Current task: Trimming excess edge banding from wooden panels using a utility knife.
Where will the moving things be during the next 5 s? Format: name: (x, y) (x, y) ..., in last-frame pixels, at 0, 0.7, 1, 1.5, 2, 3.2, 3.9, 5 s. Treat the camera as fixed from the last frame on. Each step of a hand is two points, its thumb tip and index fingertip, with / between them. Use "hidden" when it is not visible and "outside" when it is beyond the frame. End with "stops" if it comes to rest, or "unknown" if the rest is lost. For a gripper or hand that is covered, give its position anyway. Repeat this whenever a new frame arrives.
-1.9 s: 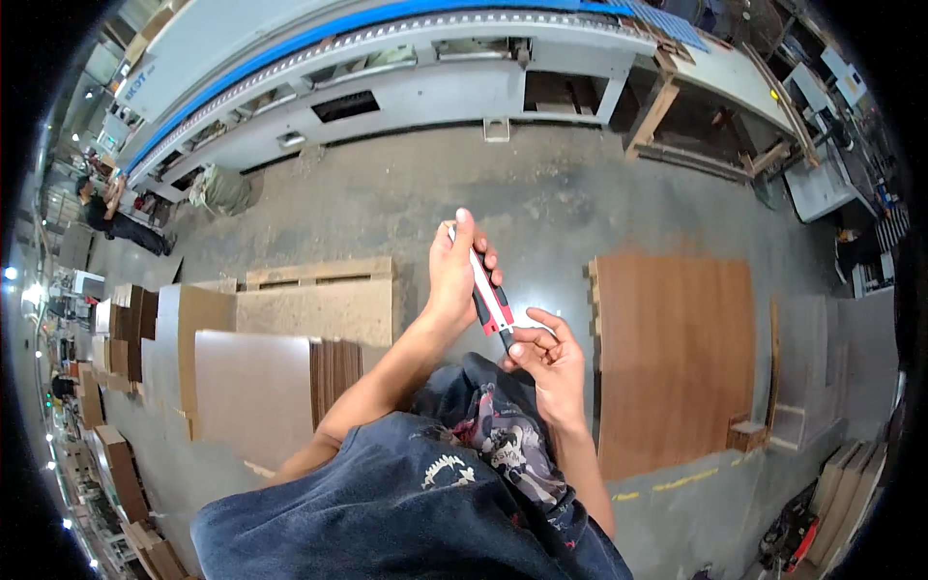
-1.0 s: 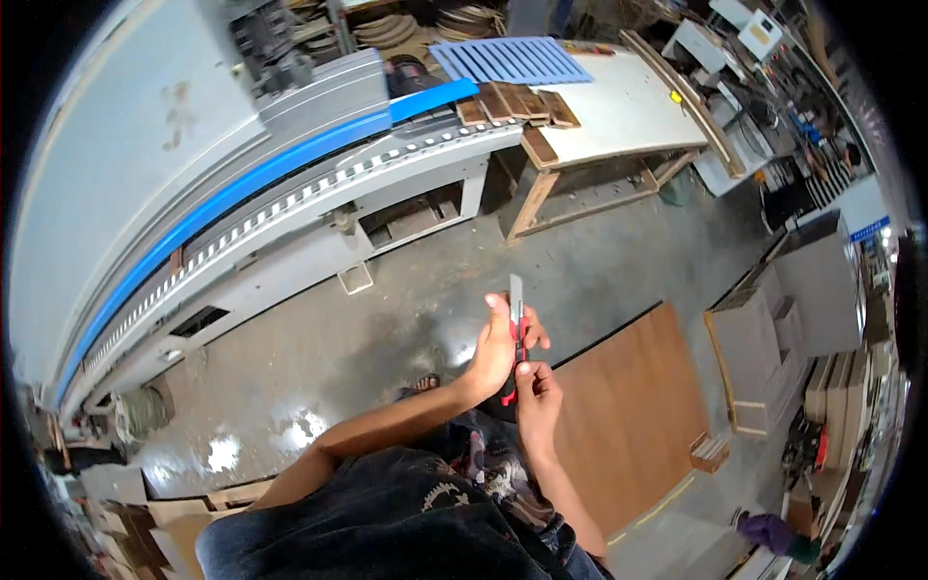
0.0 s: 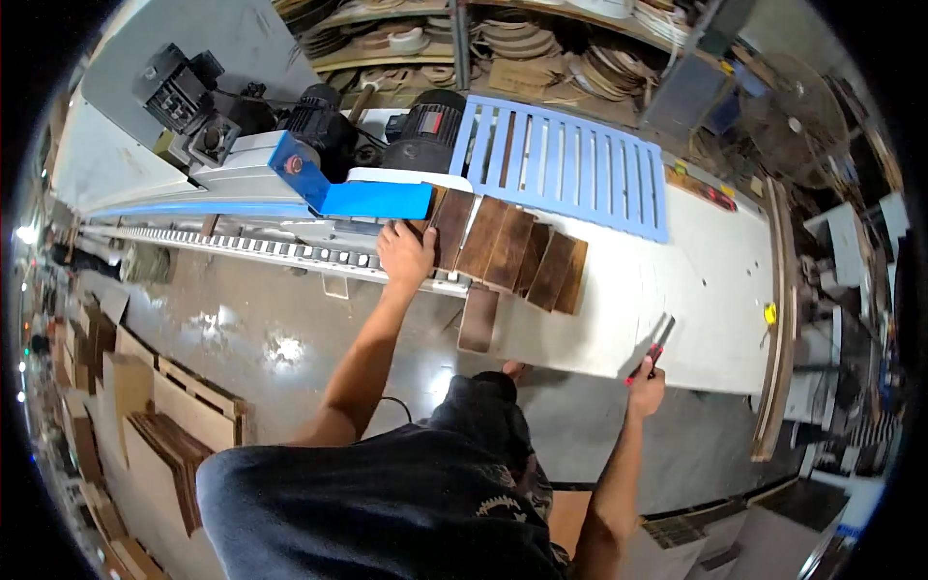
stack of small brown wooden panels: (508, 249) (520, 249) (532, 251) (530, 251) (542, 263) (579, 265) (570, 282) (709, 375)
left hand: (434, 228)/(403, 221) (483, 241)/(440, 238) (517, 254)/(479, 243) (529, 274)/(497, 253) (537, 279)/(505, 256) (558, 283)/(521, 246) (551, 282)/(523, 265) (715, 359)/(703, 361)
right hand: (646, 356)/(645, 372) (544, 280)/(583, 270) (546, 280)/(573, 272) (544, 274)/(567, 260) (568, 282)/(577, 277) (602, 276)/(610, 269) (598, 292)/(605, 285) (707, 370)/(700, 389)

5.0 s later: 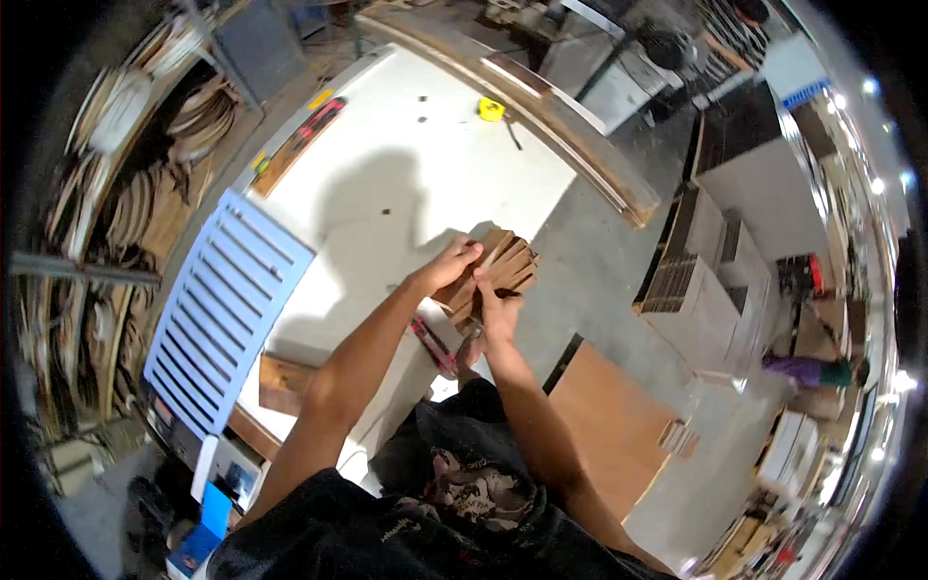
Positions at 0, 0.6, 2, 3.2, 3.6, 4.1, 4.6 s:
red and black utility knife: (431, 344) (431, 344) (431, 344) (431, 344) (422, 331) (512, 379) (539, 271)
stack of small brown wooden panels: (490, 273) (484, 256) (490, 246) (494, 247) stops
left hand: (482, 242)/(481, 245) (471, 301)/(466, 231) (473, 272)/(443, 206) (473, 274)/(443, 206) (487, 281)/(494, 200) (496, 283)/(517, 223) (492, 285)/(518, 229)
right hand: (482, 273)/(508, 272) (483, 312)/(499, 284) (564, 273)/(543, 251) (567, 277)/(550, 255) (428, 350)/(446, 324) (505, 380)/(507, 372) (558, 258)/(541, 251)

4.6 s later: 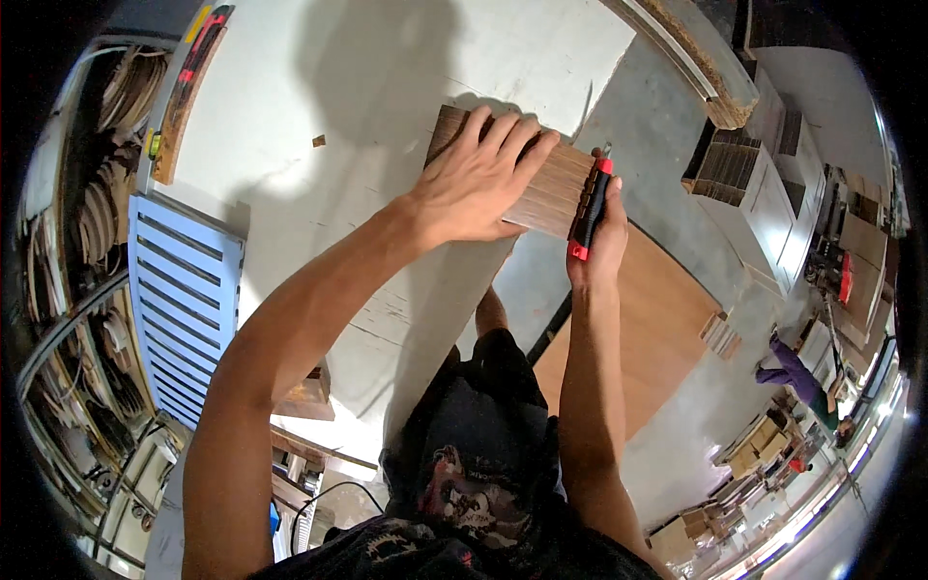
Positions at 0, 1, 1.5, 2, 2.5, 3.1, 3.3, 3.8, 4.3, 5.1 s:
red and black utility knife: (592, 203) (638, 298) (564, 266) (566, 268) (569, 260) (583, 253) (586, 245) (598, 223) (660, 192) (651, 338)
stack of small brown wooden panels: (518, 171) (506, 171) (510, 168) (509, 166) (508, 164) (508, 166) (506, 166) (508, 168) (507, 172) (545, 231)
right hand: (621, 179)/(591, 159) (646, 279)/(639, 268) (554, 261)/(560, 283) (558, 258)/(558, 287) (562, 254)/(563, 283) (577, 239)/(575, 276) (582, 231)/(578, 269) (593, 208)/(590, 247) (644, 165)/(631, 187) (602, 348)/(637, 317)

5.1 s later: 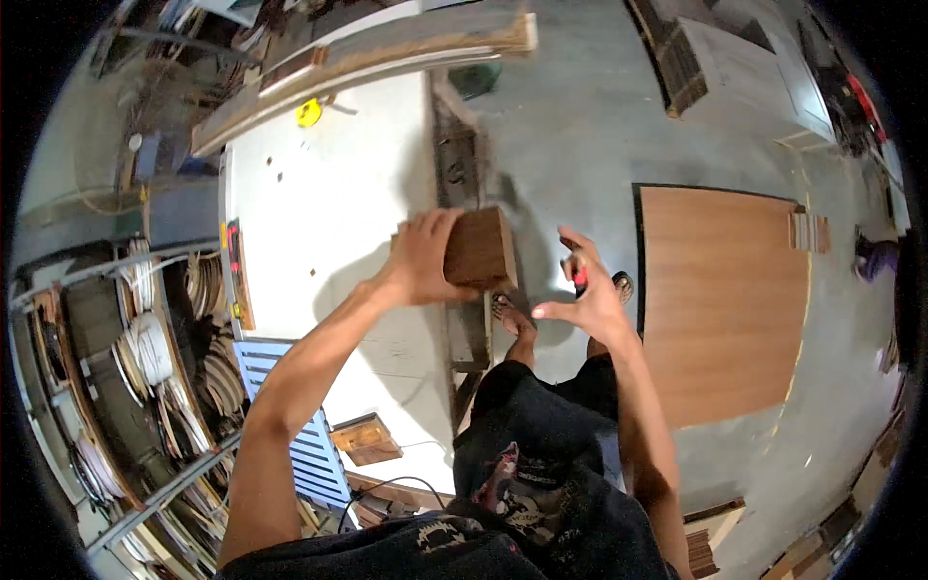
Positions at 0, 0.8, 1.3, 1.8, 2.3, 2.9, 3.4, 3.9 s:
red and black utility knife: (577, 273) (822, 352) (818, 293) (790, 257) (791, 255) (780, 254) (783, 251) (774, 270)
stack of small brown wooden panels: (464, 249) (787, 292) (795, 257) (774, 229) (775, 225) stops
left hand: (470, 289)/(457, 207) (820, 284)/(802, 238) (814, 245)/(803, 237) (786, 219)/(772, 201) (786, 218)/(775, 211) (791, 204)/(781, 208) (783, 198)/(779, 202) (773, 178)/(762, 177)
right hand: (538, 310)/(566, 264) (809, 341)/(805, 347) (812, 282)/(806, 289) (790, 251)/(784, 250) (791, 248)/(785, 248) (783, 263)/(779, 254) (785, 251)/(780, 248) (774, 273)/(770, 268)

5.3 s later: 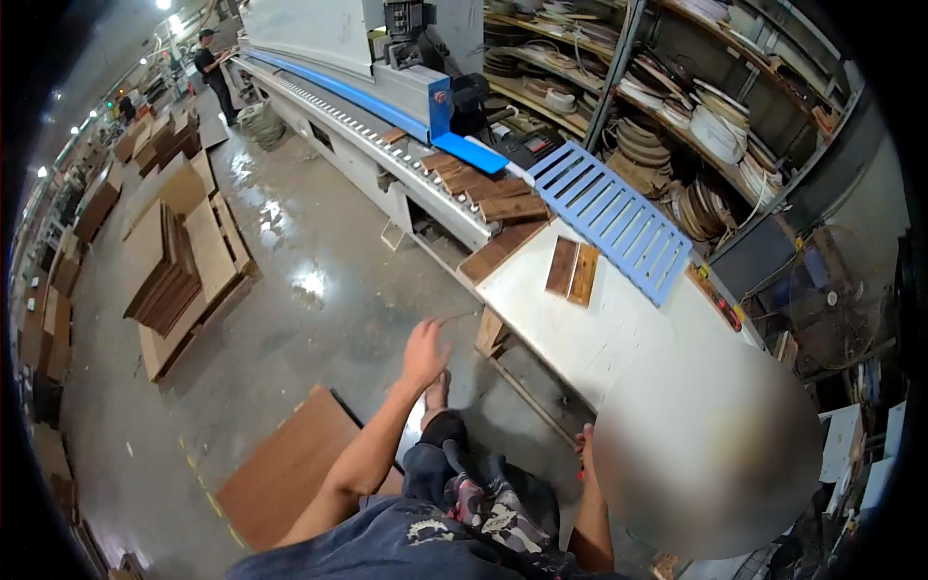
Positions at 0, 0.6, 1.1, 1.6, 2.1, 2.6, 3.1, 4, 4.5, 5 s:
red and black utility knife: (584, 464) (621, 349) (618, 357) (618, 357) (618, 357) (618, 357) (618, 357) (618, 357) (618, 357) (647, 388)
stack of small brown wooden panels: (571, 271) (571, 271) (570, 273) (570, 273) (573, 280) (569, 266) (580, 287) (583, 292) (583, 283) (603, 352)
left hand: (443, 348)/(437, 324) (515, 233)/(511, 203) (509, 241)/(508, 201) (521, 234)/(514, 205) (557, 280)/(541, 258) (559, 262)/(556, 273) (567, 285)/(569, 287) (542, 255)/(547, 234) (569, 322)/(564, 272) (571, 344)/(607, 358)
right hand: (584, 423)/(585, 432) (609, 363)/(629, 363) (562, 292)/(587, 296) (562, 299)/(590, 300) (569, 313)/(590, 320) (566, 272)/(571, 283) (568, 302)/(598, 309) (560, 309)/(605, 314) (579, 346)/(592, 339) (633, 413)/(647, 416)

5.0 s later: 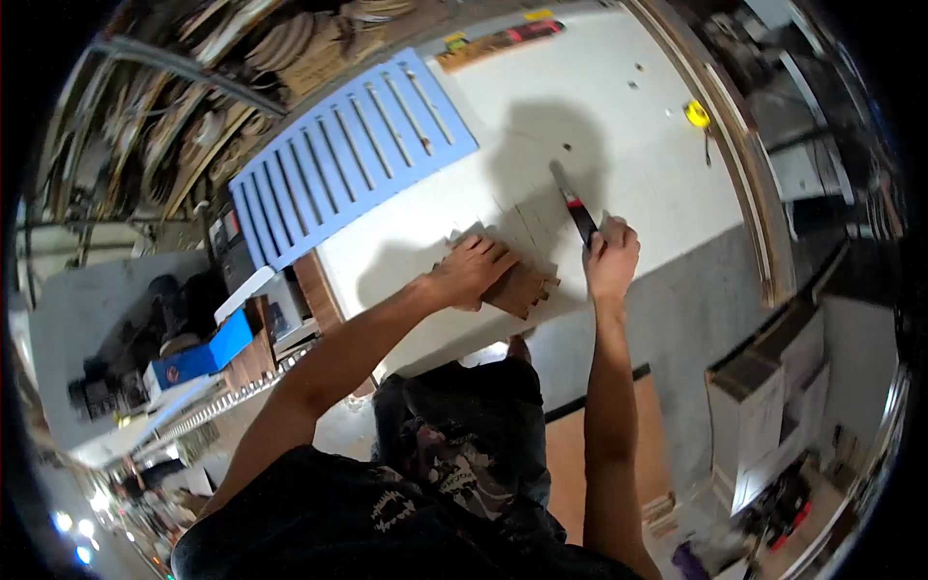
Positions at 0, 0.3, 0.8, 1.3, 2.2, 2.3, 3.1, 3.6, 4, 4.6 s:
red and black utility knife: (579, 213) (583, 216) (583, 216) (583, 216) (623, 376) (617, 386) (597, 379) (605, 367) (612, 368) (617, 365)
stack of small brown wooden panels: (506, 281) (531, 282) (535, 281) (533, 279) (561, 290) (573, 286) (603, 284) (611, 283) stops
left hand: (478, 297)/(514, 255) (485, 281)/(527, 239) (502, 291)/(508, 225) (497, 290)/(503, 219) (553, 332)/(592, 285) (565, 325)/(603, 278) (594, 320)/(635, 283) (604, 317)/(643, 282) (607, 316)/(645, 280) (615, 313)/(649, 273)
right hand: (598, 243)/(612, 226) (566, 350)/(607, 319) (541, 329)/(592, 301) (580, 349)/(615, 315) (621, 376)/(624, 372) (615, 388)/(617, 384) (585, 379)/(605, 379) (600, 364)/(612, 368) (609, 365)/(616, 368) (616, 364)/(622, 366)

